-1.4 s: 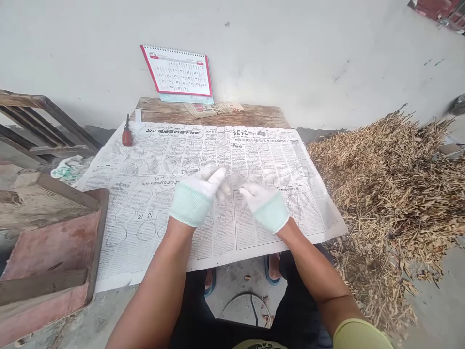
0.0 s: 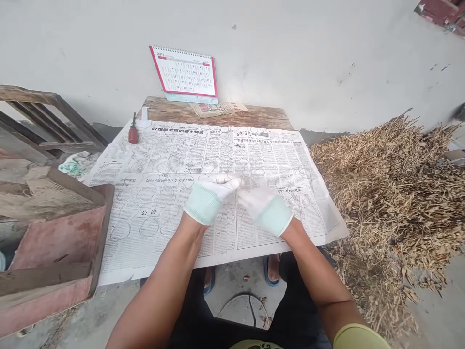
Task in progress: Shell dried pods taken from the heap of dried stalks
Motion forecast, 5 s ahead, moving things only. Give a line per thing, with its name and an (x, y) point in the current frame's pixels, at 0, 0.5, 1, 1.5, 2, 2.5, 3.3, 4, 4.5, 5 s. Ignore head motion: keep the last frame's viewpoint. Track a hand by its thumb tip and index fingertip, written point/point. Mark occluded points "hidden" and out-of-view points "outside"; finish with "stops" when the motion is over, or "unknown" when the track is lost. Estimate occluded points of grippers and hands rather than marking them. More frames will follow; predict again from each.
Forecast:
small thin translucent piece: (241, 184) (237, 182) (240, 187) (228, 177) (236, 185) (242, 183) (242, 179) (248, 182) stops
left hand: (242, 180)/(241, 187) (237, 175)/(235, 188) (242, 177)/(238, 191) (222, 161)/(220, 172) (231, 167)/(229, 177) (240, 172)/(238, 193) (233, 170)/(237, 181) (245, 178)/(248, 189) (246, 175)/(247, 186) (247, 177)/(245, 190)
right hand: (242, 199)/(239, 199) (242, 199)/(237, 198) (247, 201)/(246, 208) (251, 201)/(241, 184) (254, 187)/(242, 192) (260, 188)/(253, 205) (249, 182)/(244, 176) (255, 185)/(244, 179) (258, 183)/(246, 182) (252, 185)/(243, 191)

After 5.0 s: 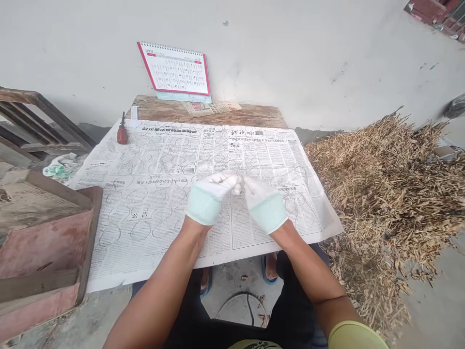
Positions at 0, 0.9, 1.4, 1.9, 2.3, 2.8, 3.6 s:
left hand: (240, 177)/(239, 189) (246, 186)/(241, 194) (236, 179)/(238, 186) (240, 182)/(242, 188) (245, 179)/(243, 187) (236, 172)/(239, 182) (244, 185)/(239, 197)
right hand: (246, 184)/(238, 190) (246, 192)/(246, 201) (238, 186)/(233, 188) (247, 187)/(249, 199) (249, 185)/(255, 196) (256, 182)/(262, 192) (250, 182)/(243, 190)

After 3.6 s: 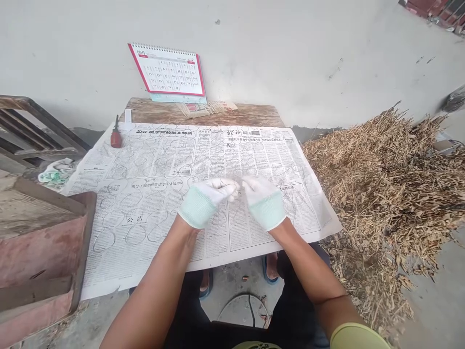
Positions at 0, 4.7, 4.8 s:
small thin translucent piece: (240, 184) (217, 168) (221, 170)
left hand: (239, 186)/(235, 197) (213, 168)/(216, 166) (216, 169)/(219, 168)
right hand: (247, 182)/(240, 191) (290, 151)/(288, 151) (288, 150)/(288, 154)

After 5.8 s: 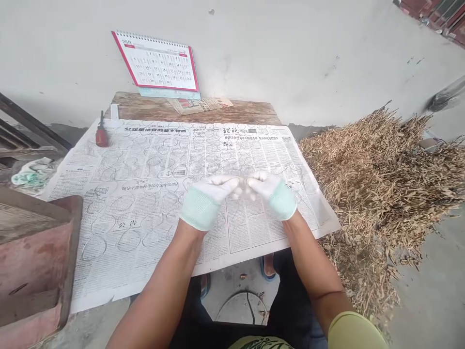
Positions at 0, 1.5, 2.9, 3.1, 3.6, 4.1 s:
small thin translucent piece: (243, 181) (241, 181) (238, 182) (239, 181) (242, 185) (240, 204)
left hand: (241, 179)/(243, 184) (242, 179)/(240, 187) (236, 178)/(237, 185) (239, 179)/(238, 183) (242, 184)/(236, 195) (240, 213)/(236, 218)
right hand: (246, 181)/(245, 191) (245, 183)/(243, 194) (244, 184)/(232, 180) (243, 182)/(234, 183) (247, 180)/(239, 179) unknown

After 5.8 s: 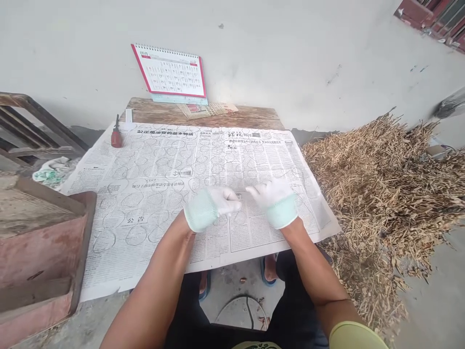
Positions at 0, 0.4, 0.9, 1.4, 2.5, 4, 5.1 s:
right hand: (250, 188)/(254, 195) (250, 190)/(250, 191) (249, 185)/(256, 198) (248, 185)/(254, 196) (251, 182)/(245, 187) (252, 205)/(247, 205) (248, 190)/(243, 196)

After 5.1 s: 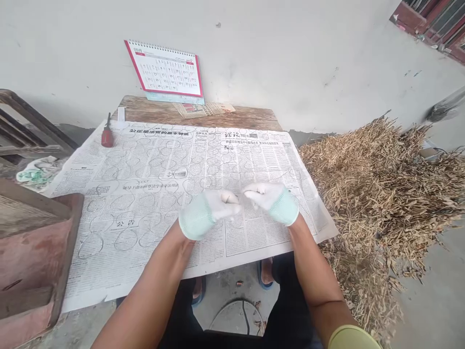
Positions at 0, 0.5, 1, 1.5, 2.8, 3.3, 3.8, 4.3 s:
small thin translucent piece: (243, 199) (240, 194) (240, 188) (239, 184) (244, 188) (255, 190) (246, 186) (245, 191)
left hand: (238, 212)/(230, 218) (235, 200)/(231, 207) (238, 187)/(233, 198) (230, 177)/(232, 182) (240, 190)/(240, 196) (247, 191)/(247, 195) (236, 184)/(238, 189) (237, 189)/(238, 189)
right hand: (245, 192)/(240, 198) (244, 186)/(242, 199) (247, 181)/(242, 185) (252, 179)/(245, 186) (251, 180)/(254, 194) (267, 168)/(264, 182) (256, 180)/(248, 179) (254, 198)/(240, 191)

